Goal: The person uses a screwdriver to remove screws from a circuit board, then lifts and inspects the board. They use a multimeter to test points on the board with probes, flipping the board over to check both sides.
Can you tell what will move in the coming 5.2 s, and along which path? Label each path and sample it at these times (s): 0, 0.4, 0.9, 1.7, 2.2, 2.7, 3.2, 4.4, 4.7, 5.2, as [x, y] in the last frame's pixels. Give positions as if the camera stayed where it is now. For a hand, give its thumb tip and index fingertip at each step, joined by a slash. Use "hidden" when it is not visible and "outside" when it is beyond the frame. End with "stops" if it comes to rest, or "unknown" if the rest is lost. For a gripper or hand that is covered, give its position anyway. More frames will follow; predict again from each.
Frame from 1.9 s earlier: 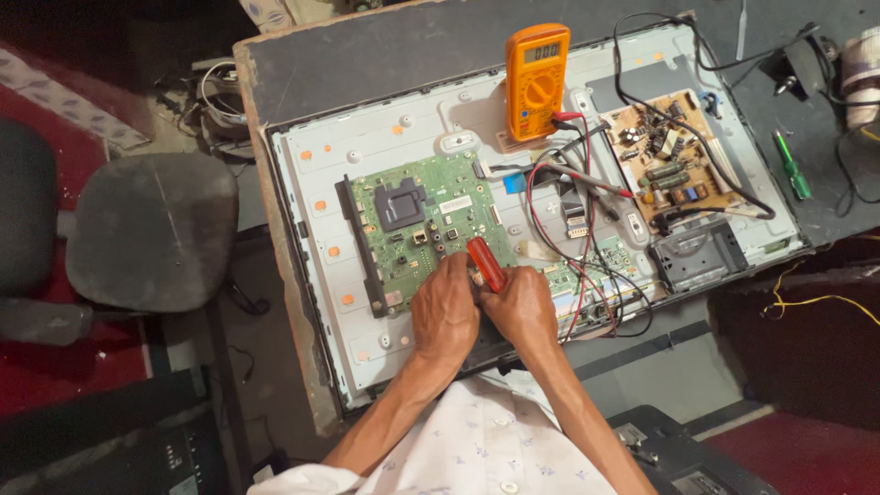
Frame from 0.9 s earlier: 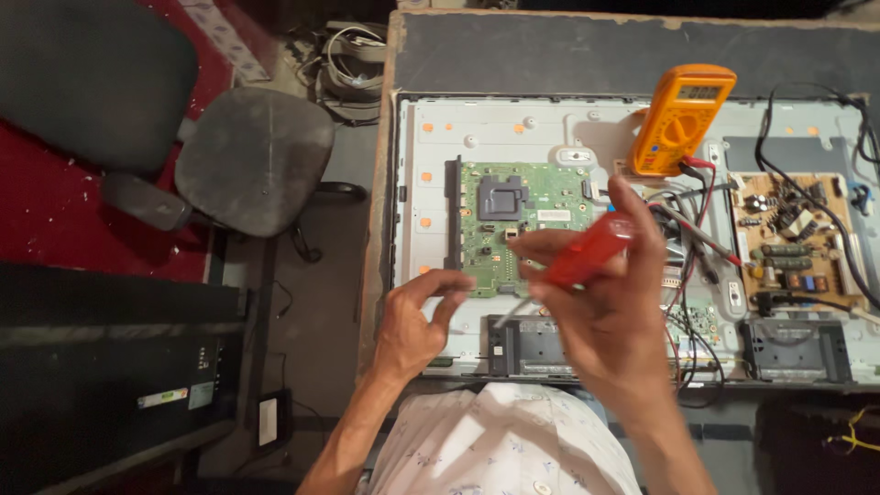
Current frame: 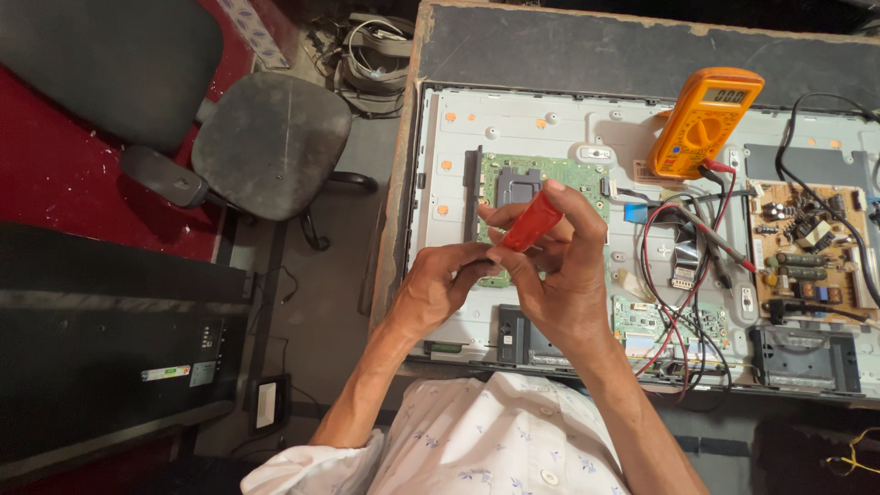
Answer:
red-handled screwdriver: [517, 238] [507, 252] [507, 256] [491, 266] [498, 263] [501, 255] [504, 248] [504, 248] [506, 234] [494, 223]
left hand: [492, 266]/[500, 253] [481, 275]/[493, 258] [477, 283]/[500, 261] [478, 282]/[482, 274] [480, 286]/[497, 270] [488, 277]/[499, 265] [493, 271]/[499, 263] [488, 278]/[496, 271] [496, 273]/[496, 263] [495, 270]/[498, 257]
right hand: [493, 249]/[548, 187] [479, 271]/[528, 220] [494, 281]/[502, 233] [476, 282]/[480, 240] [474, 279]/[482, 234] [491, 269]/[483, 221] [480, 267]/[486, 210] [565, 168]/[486, 231] [526, 162]/[465, 245] [467, 243]/[534, 238]

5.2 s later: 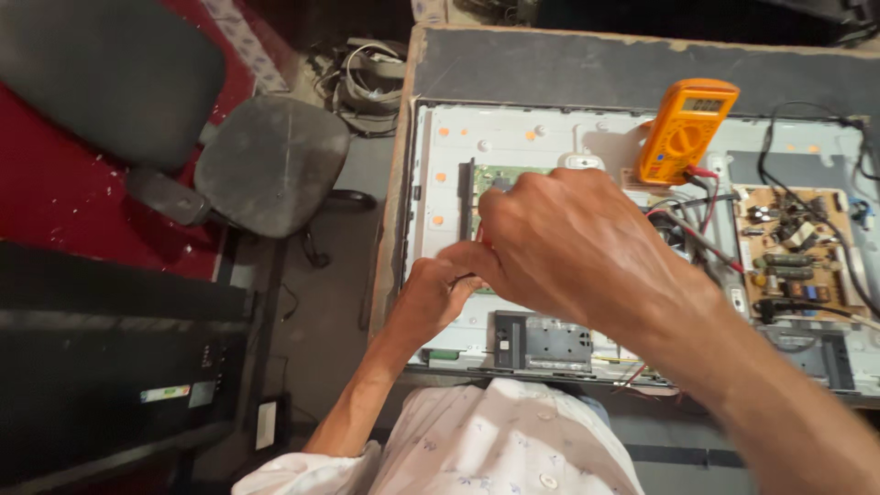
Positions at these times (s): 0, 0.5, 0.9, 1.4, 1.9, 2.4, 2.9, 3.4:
red-handled screwdriver: [483, 237] hidden hidden hidden hidden hidden hidden [574, 244]
left hand: [485, 282]/[488, 269] [489, 285]/[492, 268] [471, 284]/[492, 272] [478, 281]/[493, 278] [478, 282]/[480, 279] [481, 292]/[481, 281] [468, 294]/[480, 276] [476, 301]/[474, 297]
right hand: [457, 255]/[520, 248] [497, 265]/[502, 258] [503, 273]/[511, 269] [484, 273]/[506, 266] [512, 271]/[501, 269] [514, 269]/[492, 266] [516, 267]/[496, 274] [652, 250]/[605, 232]

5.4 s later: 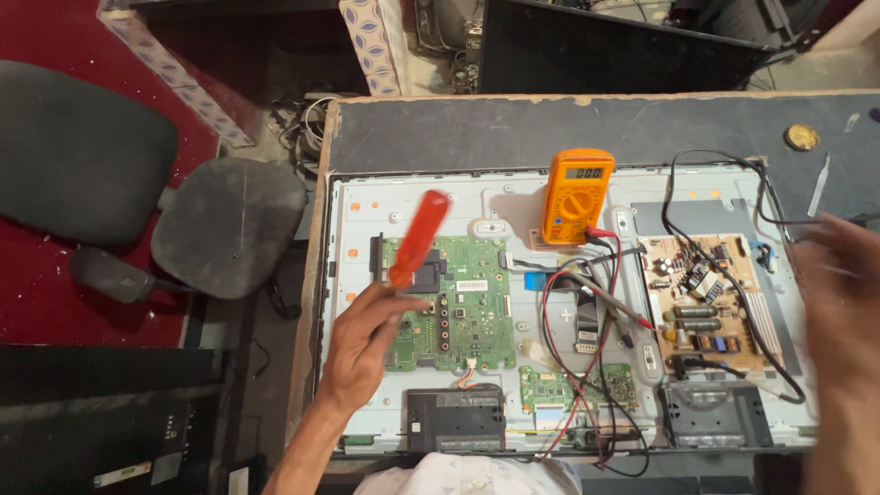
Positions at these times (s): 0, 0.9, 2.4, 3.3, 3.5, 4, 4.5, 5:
red-handled screwdriver: [408, 261] [379, 180] [371, 203] [378, 200] [372, 193] [386, 200] [379, 202] [379, 203]
left hand: [398, 318]/[419, 304] [389, 219]/[390, 211] [386, 225]/[396, 209] [398, 220]/[390, 209] [386, 211]/[399, 191] [398, 223]/[412, 213] [404, 228]/[398, 222] [401, 220]/[408, 211]

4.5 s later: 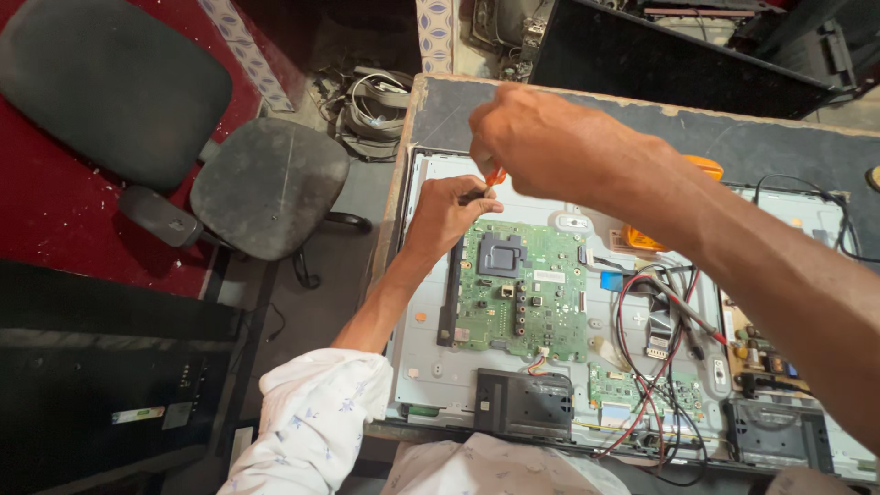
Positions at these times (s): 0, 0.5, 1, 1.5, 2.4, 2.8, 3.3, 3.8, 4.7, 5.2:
red-handled screwdriver: [495, 176] [494, 177] [490, 174] [496, 163] [563, 173] [647, 194] stops
left hand: [501, 207]/[495, 201] [499, 199]/[507, 191] [504, 197]/[507, 197] [505, 203]/[501, 193] [475, 219]/[476, 221] [512, 200]/[519, 196] [609, 232]/[612, 218] [605, 230]/[605, 219] [622, 226]/[622, 215] [623, 226]/[625, 215]
right hand: [507, 173]/[484, 165] [500, 181]/[485, 161] [501, 166]/[476, 150] [511, 167]/[488, 149] [580, 165]/[571, 161] [665, 178]/[660, 174] [668, 181]/[666, 175] [664, 177]/[670, 168] [673, 196]/[648, 181] [667, 185]/[662, 168]

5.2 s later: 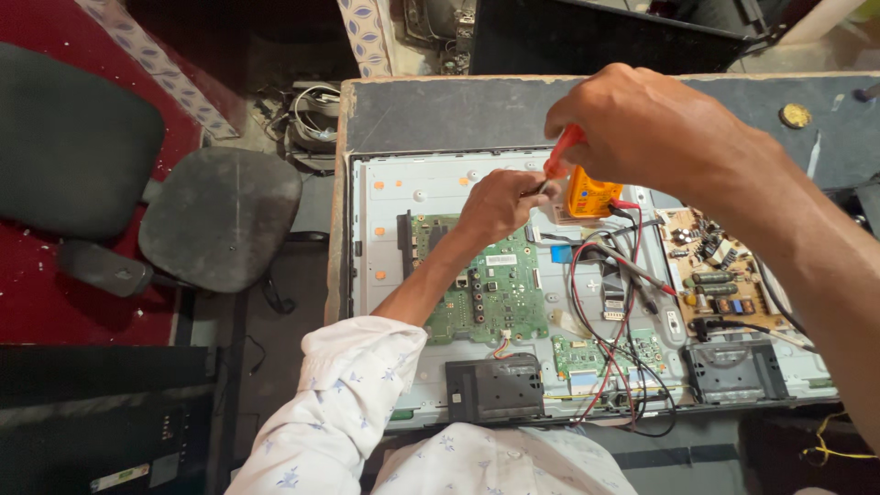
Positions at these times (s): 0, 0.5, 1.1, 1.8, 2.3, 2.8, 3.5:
red-handled screwdriver: [557, 162] [563, 169] [562, 171] [558, 170] [562, 167] [569, 154] [844, 248]
left hand: [550, 199]/[551, 188] [550, 200]/[549, 190] [559, 197]/[551, 188] [560, 194]/[555, 186] [558, 198]/[557, 183] [526, 216]/[529, 208] [510, 198]/[503, 201]
right hand: [566, 154]/[560, 139] [568, 162]/[604, 139] [564, 160]/[597, 149] [561, 167]/[551, 152] [570, 160]/[558, 142] [573, 162]/[577, 150] outside

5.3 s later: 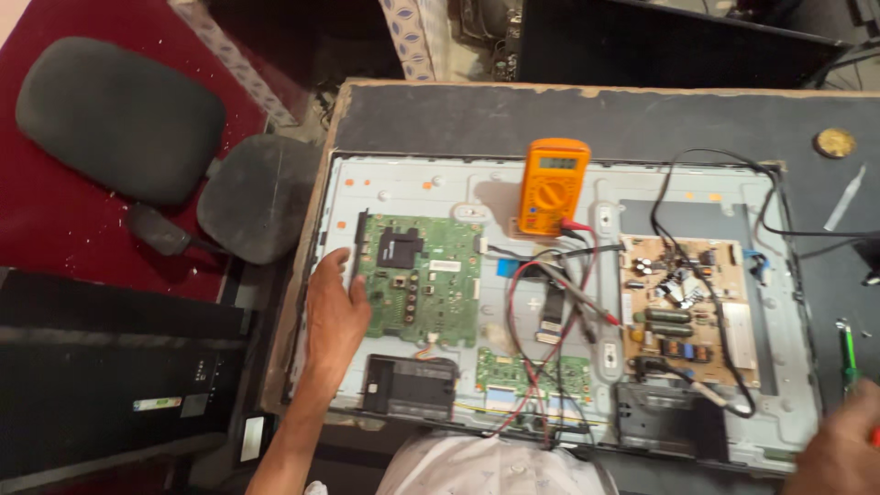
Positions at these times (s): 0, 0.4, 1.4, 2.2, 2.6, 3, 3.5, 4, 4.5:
large green circuit board: [419, 278] [426, 271] [418, 247] [386, 270] [410, 291] [425, 319] [474, 332] [569, 342] [580, 341]
left hand: [368, 275]/[353, 248] [367, 282]/[353, 256] [346, 244]/[357, 225] [271, 210]/[350, 200] [289, 209]/[373, 205] [326, 226]/[394, 225] [367, 254]/[415, 254] [450, 284]/[525, 267] [463, 288]/[540, 268]
right hand: [796, 376]/[826, 366] [465, 296]/[499, 261] [433, 266]/[444, 238] [443, 305]/[454, 275] [505, 325]/[522, 294] [515, 365]/[530, 336] [572, 387]/[587, 356] [679, 399]/[686, 368] [698, 405]/[709, 372]

